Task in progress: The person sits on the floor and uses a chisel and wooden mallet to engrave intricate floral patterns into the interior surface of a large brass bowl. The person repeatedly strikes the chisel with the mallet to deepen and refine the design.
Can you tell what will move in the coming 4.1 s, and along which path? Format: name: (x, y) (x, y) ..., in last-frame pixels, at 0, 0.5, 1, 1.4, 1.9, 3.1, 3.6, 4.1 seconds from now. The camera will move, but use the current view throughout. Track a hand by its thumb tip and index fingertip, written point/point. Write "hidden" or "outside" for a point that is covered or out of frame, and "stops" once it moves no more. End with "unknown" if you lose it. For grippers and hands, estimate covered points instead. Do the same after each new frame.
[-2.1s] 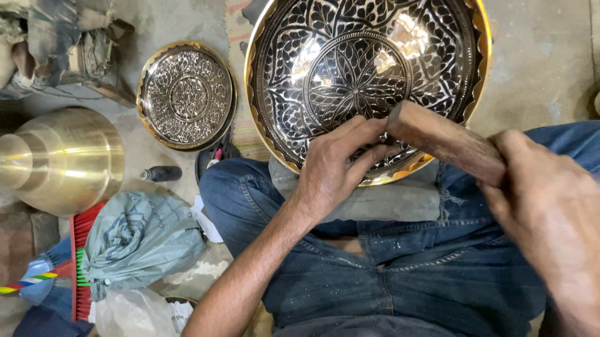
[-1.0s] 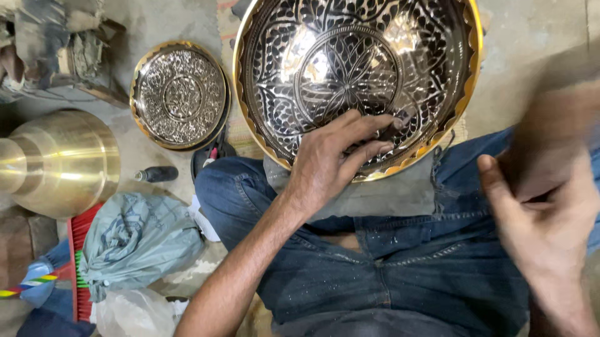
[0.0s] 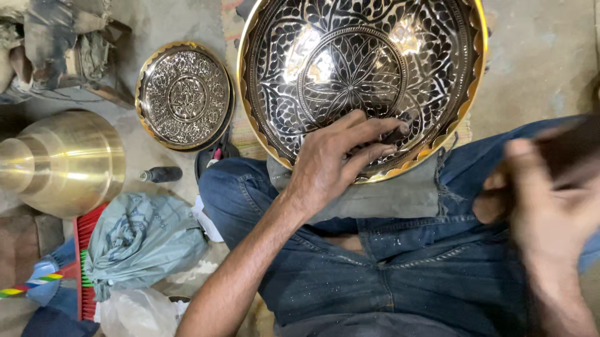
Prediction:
wooden mallet: (558, 159) (468, 150) (547, 115) (453, 152) (438, 137) (433, 137) (466, 118) (438, 139)
small metal chisel: (395, 135) (396, 135) (395, 136) (383, 137) (366, 137) (367, 139) (376, 134) (371, 138)
left hand: (387, 154)/(395, 123) (388, 155)/(399, 124) (388, 155)/(397, 125) (379, 154)/(385, 123) (370, 151)/(367, 120) (374, 152)/(375, 126) (373, 153)/(375, 124) (377, 151)/(378, 119)
right hand: (528, 137)/(552, 130) (489, 185)/(500, 154) (493, 175)/(519, 160) (479, 192)/(491, 156) (470, 169)/(472, 130) (467, 163)/(475, 132) (463, 158)/(492, 139) (472, 174)/(480, 144)

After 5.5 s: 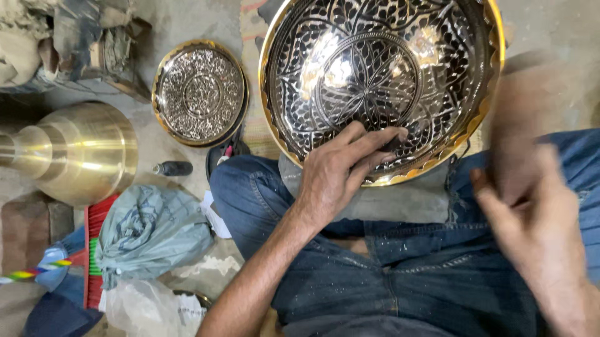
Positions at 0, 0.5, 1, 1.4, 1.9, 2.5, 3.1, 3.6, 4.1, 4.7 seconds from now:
wooden mallet: (520, 131) (507, 141) (515, 138) (482, 146) (434, 151) (445, 143) (522, 106) (502, 64) (376, 211) (448, 193)
small metal chisel: (394, 142) (394, 143) (396, 145) (356, 140) (356, 153) (371, 142) (299, 157) (315, 216) (300, 219) (330, 163)
left hand: (387, 159)/(396, 127) (387, 162)/(397, 129) (385, 162)/(395, 131) (368, 153)/(365, 123) (369, 156)/(368, 126) (375, 153)/(373, 125) (320, 155)/(305, 134) (335, 208)/(326, 193) (314, 208)/(303, 200) (351, 161)/(344, 142)
right hand: (482, 182)/(522, 169) (483, 180)/(518, 159) (481, 177)/(514, 157) (489, 186)/(513, 153) (476, 181)/(472, 140) (482, 170)/(483, 140) (478, 153)/(514, 140) (480, 113)/(512, 87) (404, 242)/(414, 200) (442, 229)/(450, 188)

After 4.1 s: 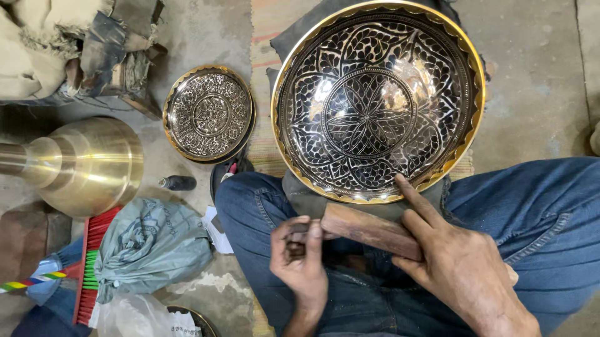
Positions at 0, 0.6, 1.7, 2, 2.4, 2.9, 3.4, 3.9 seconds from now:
wooden mallet: (375, 232) (444, 216) (459, 149) (462, 154) (451, 156) (459, 154) (494, 132) (468, 155)
small metal chisel: (300, 238) (331, 183) (390, 152) (388, 155) (386, 157) (390, 157) stops
left hand: (314, 227)/(303, 219) (351, 182)/(345, 163) (396, 172)/(393, 147) stops
right hand: (403, 264)/(411, 222) (440, 251)/(446, 211) (493, 182)/(499, 156) (491, 173)/(495, 149) (489, 188)/(496, 162) (487, 185)/(494, 155) (478, 174)/(509, 160) (483, 196)/(500, 166)

